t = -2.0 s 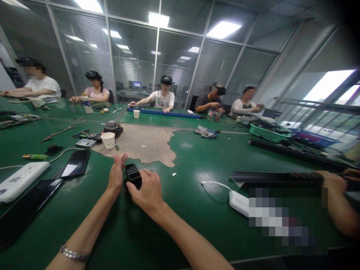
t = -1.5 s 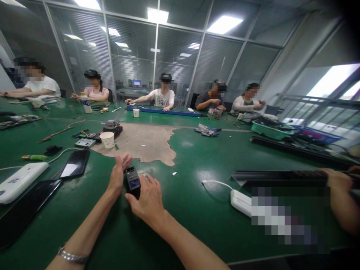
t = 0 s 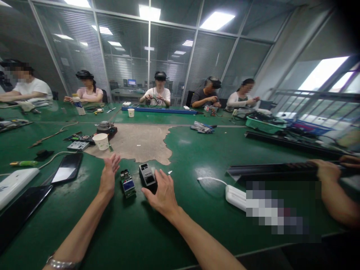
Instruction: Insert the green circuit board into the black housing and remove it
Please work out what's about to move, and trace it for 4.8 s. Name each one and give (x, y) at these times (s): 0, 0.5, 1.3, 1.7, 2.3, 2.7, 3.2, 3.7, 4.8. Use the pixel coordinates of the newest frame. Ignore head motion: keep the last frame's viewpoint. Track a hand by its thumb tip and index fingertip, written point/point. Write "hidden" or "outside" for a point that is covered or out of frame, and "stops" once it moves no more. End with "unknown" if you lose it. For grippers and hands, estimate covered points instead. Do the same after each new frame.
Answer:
black plastic housing: (147, 177) (146, 173) (125, 181) (126, 182) (140, 167) (147, 175) (147, 176) (128, 174) (130, 170)
left hand: (106, 158)/(117, 153) (104, 157)/(117, 153) (104, 157)/(121, 155) (104, 157)/(119, 153) (102, 157)/(115, 152) (103, 157)/(116, 152) (100, 158)/(116, 151) (97, 159)/(115, 153) (100, 158)/(117, 156)
right hand: (144, 189)/(154, 171) (146, 183)/(150, 173) (122, 192)/(128, 176) (121, 196)/(131, 175) (138, 177)/(142, 166) (145, 185)/(151, 172) (145, 185)/(152, 171) (125, 183)/(132, 173) (127, 179)/(133, 170)

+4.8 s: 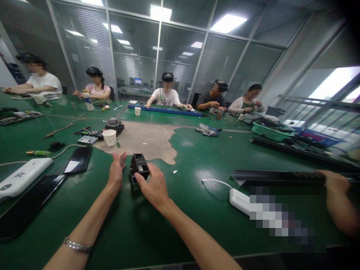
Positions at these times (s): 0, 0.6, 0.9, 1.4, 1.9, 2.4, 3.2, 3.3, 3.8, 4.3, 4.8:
black plastic housing: (140, 167) (155, 172) (154, 171) (153, 166) (133, 172) (133, 177) (152, 170) (153, 169) (153, 172) (153, 171) (134, 172)
right hand: (138, 175)/(143, 167) (153, 181)/(158, 169) (151, 181)/(163, 167) (153, 172)/(153, 167) (129, 179)/(137, 172) (130, 188)/(140, 170) unknown

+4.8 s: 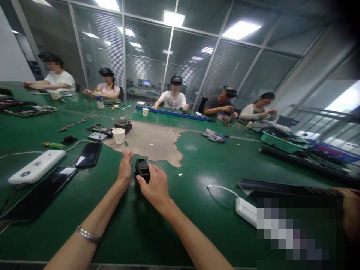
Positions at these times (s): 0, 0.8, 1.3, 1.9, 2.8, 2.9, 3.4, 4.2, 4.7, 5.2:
black plastic housing: (142, 170) (142, 175) (159, 162) (164, 175) (158, 166) (151, 166) (145, 172) (147, 174) (159, 163) (166, 172)
left hand: (123, 151)/(133, 150) (112, 152)/(130, 150) (133, 168)/(137, 157) (141, 188)/(136, 160) (145, 190)/(139, 161) (145, 192)/(135, 160) (140, 194)/(137, 167) (143, 194)/(140, 166) (144, 193)/(139, 165) (145, 190)/(141, 165)
right hand: (139, 177)/(147, 165) (138, 186)/(150, 170) (154, 170)/(161, 160) (160, 185)/(171, 170) (159, 173)/(163, 163) (152, 173)/(158, 162) (143, 180)/(151, 166) (144, 186)/(151, 170) (159, 173)/(165, 164) (165, 181)/(172, 171)

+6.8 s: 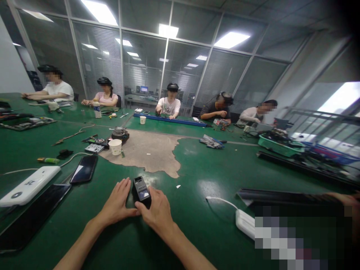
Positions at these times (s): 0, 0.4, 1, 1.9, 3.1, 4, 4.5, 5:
black plastic housing: (141, 191) (144, 187) (166, 182) (155, 180) (143, 188) (161, 186) (160, 182) (144, 183)
right hand: (140, 204)/(149, 187) (142, 199)/(147, 189) (166, 189)/(169, 182) (156, 189)/(160, 179) (142, 199)/(147, 188) (162, 195)/(168, 184) (161, 191)/(165, 183) (143, 194)/(148, 185)

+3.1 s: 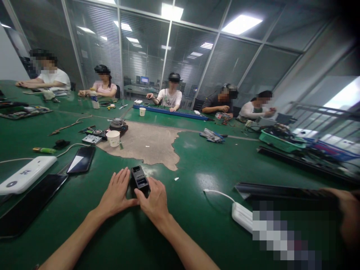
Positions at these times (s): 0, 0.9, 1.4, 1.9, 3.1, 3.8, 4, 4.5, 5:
black plastic housing: (140, 180) (159, 178) (158, 174) (141, 175) (152, 172) (156, 177) (156, 177) (146, 174) (139, 182)
right hand: (139, 190)/(144, 179) (159, 187)/(166, 176) (158, 183)/(163, 175) (140, 186)/(146, 177) (152, 181)/(155, 177) (156, 186)/(166, 174) (155, 186)/(162, 177) (147, 185)/(151, 176) (138, 190)/(142, 182)

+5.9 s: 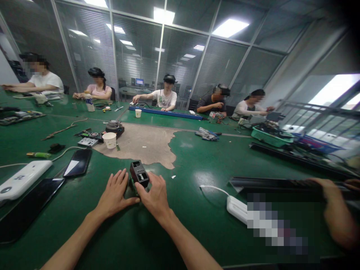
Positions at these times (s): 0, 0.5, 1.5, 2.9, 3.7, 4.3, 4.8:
black plastic housing: (139, 174) (154, 175) (142, 173) (138, 181) (156, 174) (157, 174) (143, 167)
left hand: (136, 198)/(130, 174) (136, 196)/(130, 174) (137, 197)/(130, 176) (135, 196)/(129, 172) (136, 194)/(131, 173) (138, 188)/(133, 171) (137, 192)/(131, 170)
right hand: (139, 184)/(143, 175) (154, 181)/(158, 174) (142, 182)/(146, 174) (134, 193)/(142, 181) (155, 179)/(160, 173) (155, 184)/(163, 174) (143, 175)/(147, 170)

